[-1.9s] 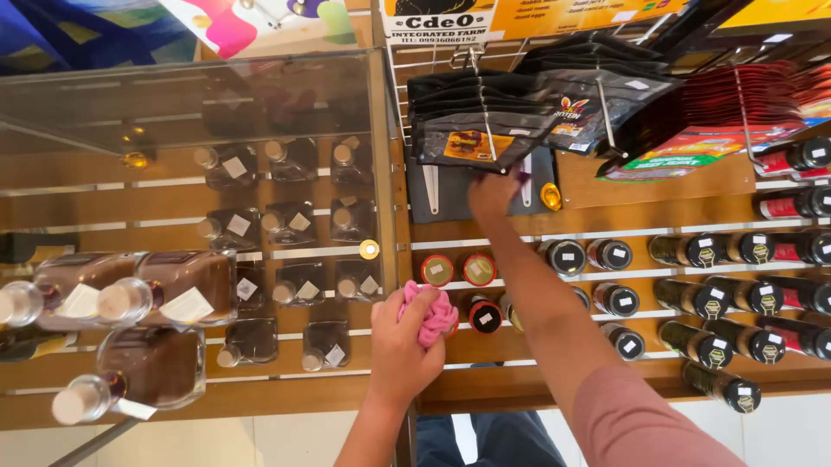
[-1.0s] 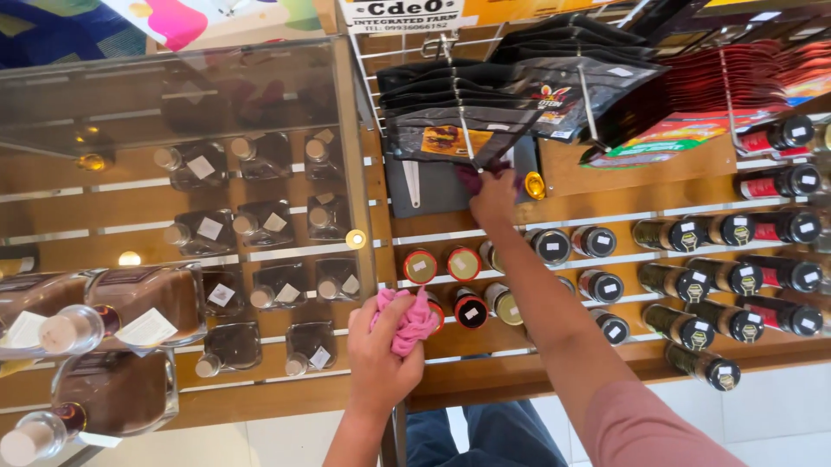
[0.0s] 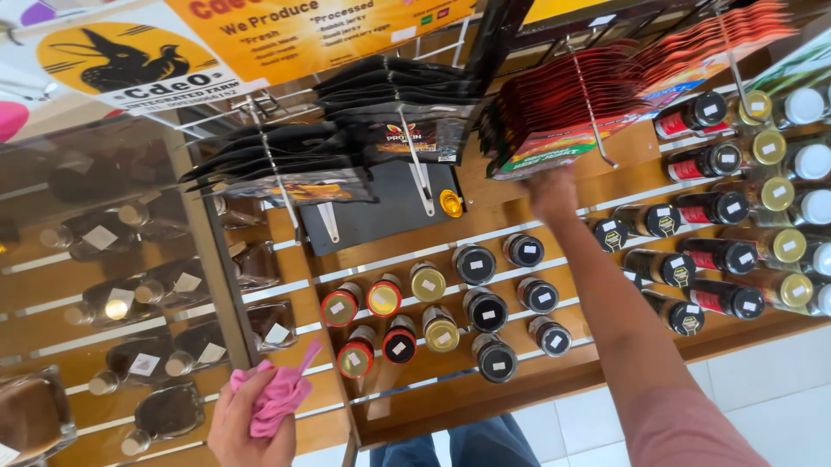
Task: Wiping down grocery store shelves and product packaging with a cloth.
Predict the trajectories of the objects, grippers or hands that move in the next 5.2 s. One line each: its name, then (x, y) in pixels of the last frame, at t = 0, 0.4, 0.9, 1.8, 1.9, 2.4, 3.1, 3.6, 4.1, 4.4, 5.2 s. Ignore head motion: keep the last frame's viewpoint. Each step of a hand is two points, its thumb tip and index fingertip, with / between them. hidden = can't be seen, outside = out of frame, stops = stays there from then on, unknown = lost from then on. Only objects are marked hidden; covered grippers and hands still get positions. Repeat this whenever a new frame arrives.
pink cloth: (274, 396) (264, 410) (270, 399) (254, 388) (253, 387) (227, 394) outside outside outside outside outside
purple cloth: (578, 175) (628, 146) (579, 184) (478, 222) (475, 221) (371, 326) outside (112, 328) outside (127, 298) (126, 279)
left hand: (281, 401)/(266, 369) (249, 391)/(262, 386) (268, 403)/(257, 372) (256, 400)/(241, 367) (255, 396)/(238, 365) (237, 405)/(219, 378) outside outside outside outside outside
right hand: (528, 186)/(526, 175) (590, 156)/(608, 135) (547, 176)/(573, 168) (481, 210)/(484, 205) (487, 201)/(481, 202) (387, 351)/(378, 303) outside (111, 366)/(73, 336) outside (133, 340)/(96, 309) (119, 322)/(98, 285)

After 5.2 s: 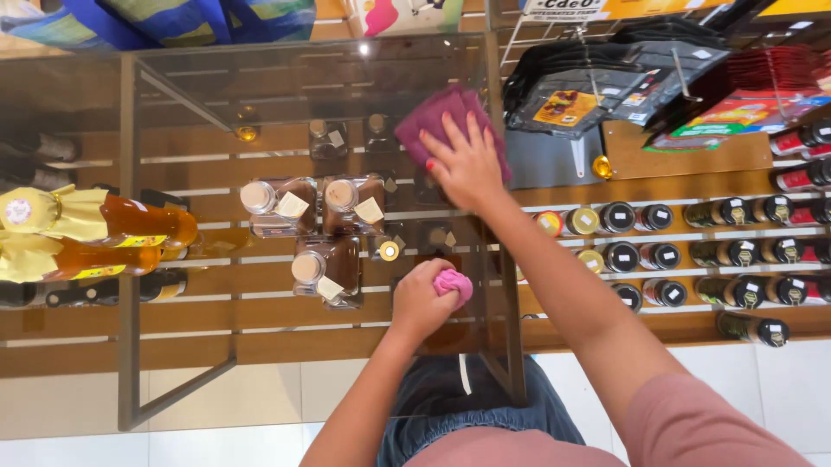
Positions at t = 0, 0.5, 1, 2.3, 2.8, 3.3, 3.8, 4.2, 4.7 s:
pink cloth: (452, 285) (451, 293) (453, 289) (393, 376) (406, 366) (410, 440) (394, 386) (416, 348) (406, 345)
purple cloth: (448, 132) (488, 293) (467, 290) (453, 337) (444, 374) outside (431, 372) (429, 367) (437, 357)
left hand: (455, 287)/(451, 271) (454, 305)/(452, 285) (467, 304)/(459, 281) (400, 365)/(385, 363) (407, 368)/(393, 346) (424, 454)/(414, 437) (382, 369)/(370, 360) (423, 372)/(407, 338) (422, 379)/(401, 328)
right hand: (429, 166)/(423, 135) (452, 334)/(445, 305) (450, 339)/(440, 298) (481, 286)/(470, 269) (465, 338)/(448, 317) (512, 420)/(505, 404) (462, 332)/(443, 301) (440, 360)/(420, 332) (453, 383)/(422, 334)

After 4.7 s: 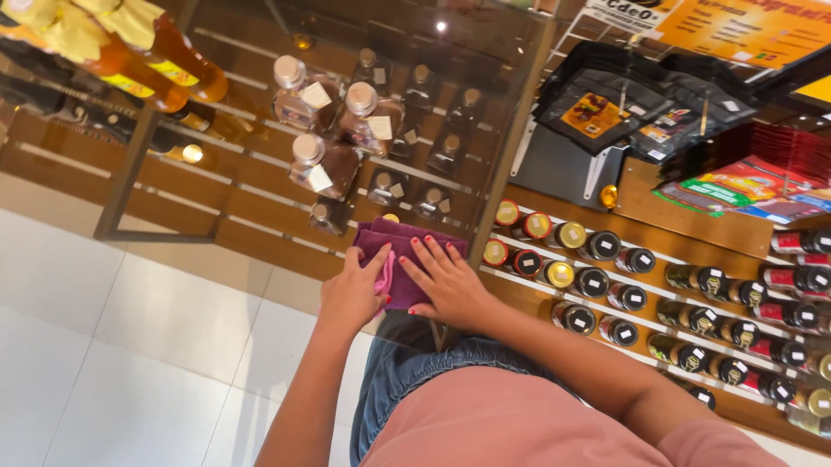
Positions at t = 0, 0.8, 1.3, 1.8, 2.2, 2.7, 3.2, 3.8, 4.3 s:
pink cloth: (384, 271) (312, 267) (315, 255) (302, 255) stops
stack of black pouches: (593, 97) (593, 97) (600, 100) (603, 107) (618, 128) (599, 135) (596, 154) (598, 167) (592, 167)
black pouch with orange label: (591, 115) (591, 115) (600, 111) (604, 116) (613, 133) (598, 137) (596, 156) (598, 169) (591, 169)
left hand: (386, 298)/(388, 246) (308, 230)/(296, 222) (323, 221)/(282, 197) (501, 208)/(500, 192) (635, 56)/outside (636, 8)/outside (634, 6)/outside (633, 6)/outside (616, 44)/outside
right hand: (411, 313)/(404, 258) (640, 81)/(662, 29) (640, 86)/(651, 67) (647, 80)/(653, 70) (644, 87)/(650, 75) (643, 100)/(643, 92) (639, 118)/(641, 107) (643, 126)/(648, 111) (641, 131)/(644, 116)

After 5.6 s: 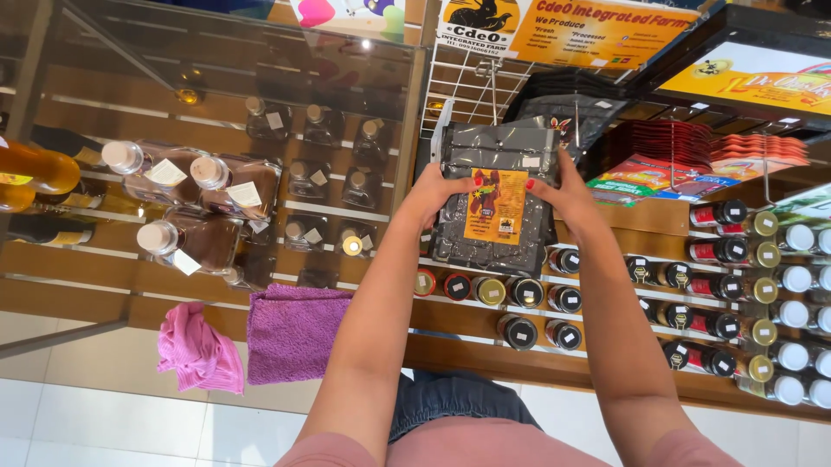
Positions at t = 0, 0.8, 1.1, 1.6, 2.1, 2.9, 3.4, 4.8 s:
pink cloth: (199, 350) (199, 350) (199, 350) (199, 350) (199, 350) (189, 341) (185, 347) (280, 360)
stack of black pouches: (495, 200) (514, 199) (522, 214) (405, 276) (279, 343) (265, 347) (230, 397) (230, 397)
black pouch with orange label: (495, 204) (521, 215) (532, 248) (389, 326) (240, 390) (209, 393) outside outside
left hand: (475, 186)/(479, 173) (491, 172)/(493, 163) (501, 178)/(501, 163) (389, 240)/(389, 224) (268, 300)/(252, 284) (169, 362)/(123, 329) (135, 354)/(125, 346) (243, 375)/(252, 346)
right hand: (527, 184)/(554, 147) (548, 180)/(550, 153) (560, 191)/(562, 153) (450, 266)/(471, 218) (326, 334)/(337, 284) (327, 325)/(357, 289) (327, 335)/(343, 302) (281, 379)/(297, 335)

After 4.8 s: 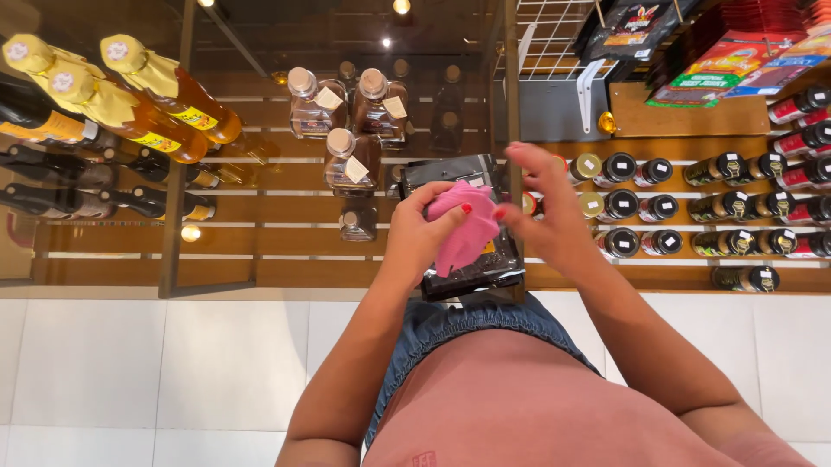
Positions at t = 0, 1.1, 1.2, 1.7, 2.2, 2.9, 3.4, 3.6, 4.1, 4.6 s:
pink cloth: (462, 224) (497, 211) (503, 192) (501, 199) (462, 206) (474, 117) (493, 150) (454, 214) (568, 138) (490, 191)
black pouch with orange label: (475, 249) (475, 249) (451, 229) (460, 222) (481, 178) (497, 190) (483, 153) (491, 132) (517, 150) (538, 91)
left hand: (458, 211)/(457, 191) (429, 222)/(432, 206) (407, 229)/(398, 217) (444, 245)/(426, 224) (465, 247)/(459, 179) (473, 248)/(482, 177) (424, 163)/(468, 141) (419, 159)/(473, 146) (425, 150)/(479, 135) (470, 181)/(504, 152)
right hand: (505, 196)/(521, 147) (489, 222)/(479, 175) (502, 206)/(495, 165) (493, 210)/(497, 179) (466, 223)/(456, 185) (487, 133)/(482, 94) (501, 176)/(485, 148) (478, 210)/(461, 193) (573, 123)/(540, 117) (505, 212)/(503, 160)

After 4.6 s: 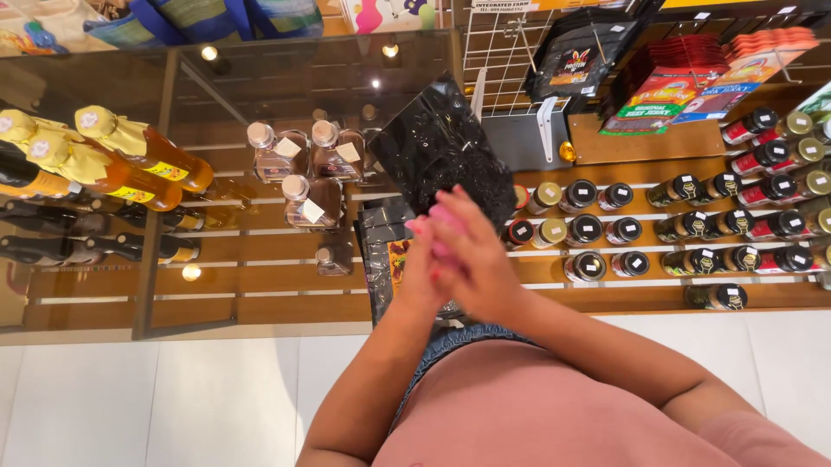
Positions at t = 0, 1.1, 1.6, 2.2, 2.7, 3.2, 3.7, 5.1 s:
pink cloth: (441, 233) (433, 183) (466, 190) (575, 160) (609, 133) (596, 127) (560, 118) (548, 94)
black pouch with orange label: (445, 158) (487, 189) (459, 140) (528, 147) (552, 126) (547, 118) (522, 93) (518, 51)
left hand: (418, 226)/(450, 198) (449, 215)/(472, 203) (414, 179)/(468, 155) (517, 145)/(521, 118) (525, 139)/(520, 109) (521, 131)/(515, 104) (506, 102)/(490, 78) (530, 64)/(531, 60)
right hand: (449, 254)/(440, 210) (444, 193)/(418, 167) (462, 207)/(466, 157) (555, 176)/(556, 138) (593, 136)/(590, 113) (581, 126)/(578, 108) (551, 105)/(551, 96) (538, 74)/(538, 70)

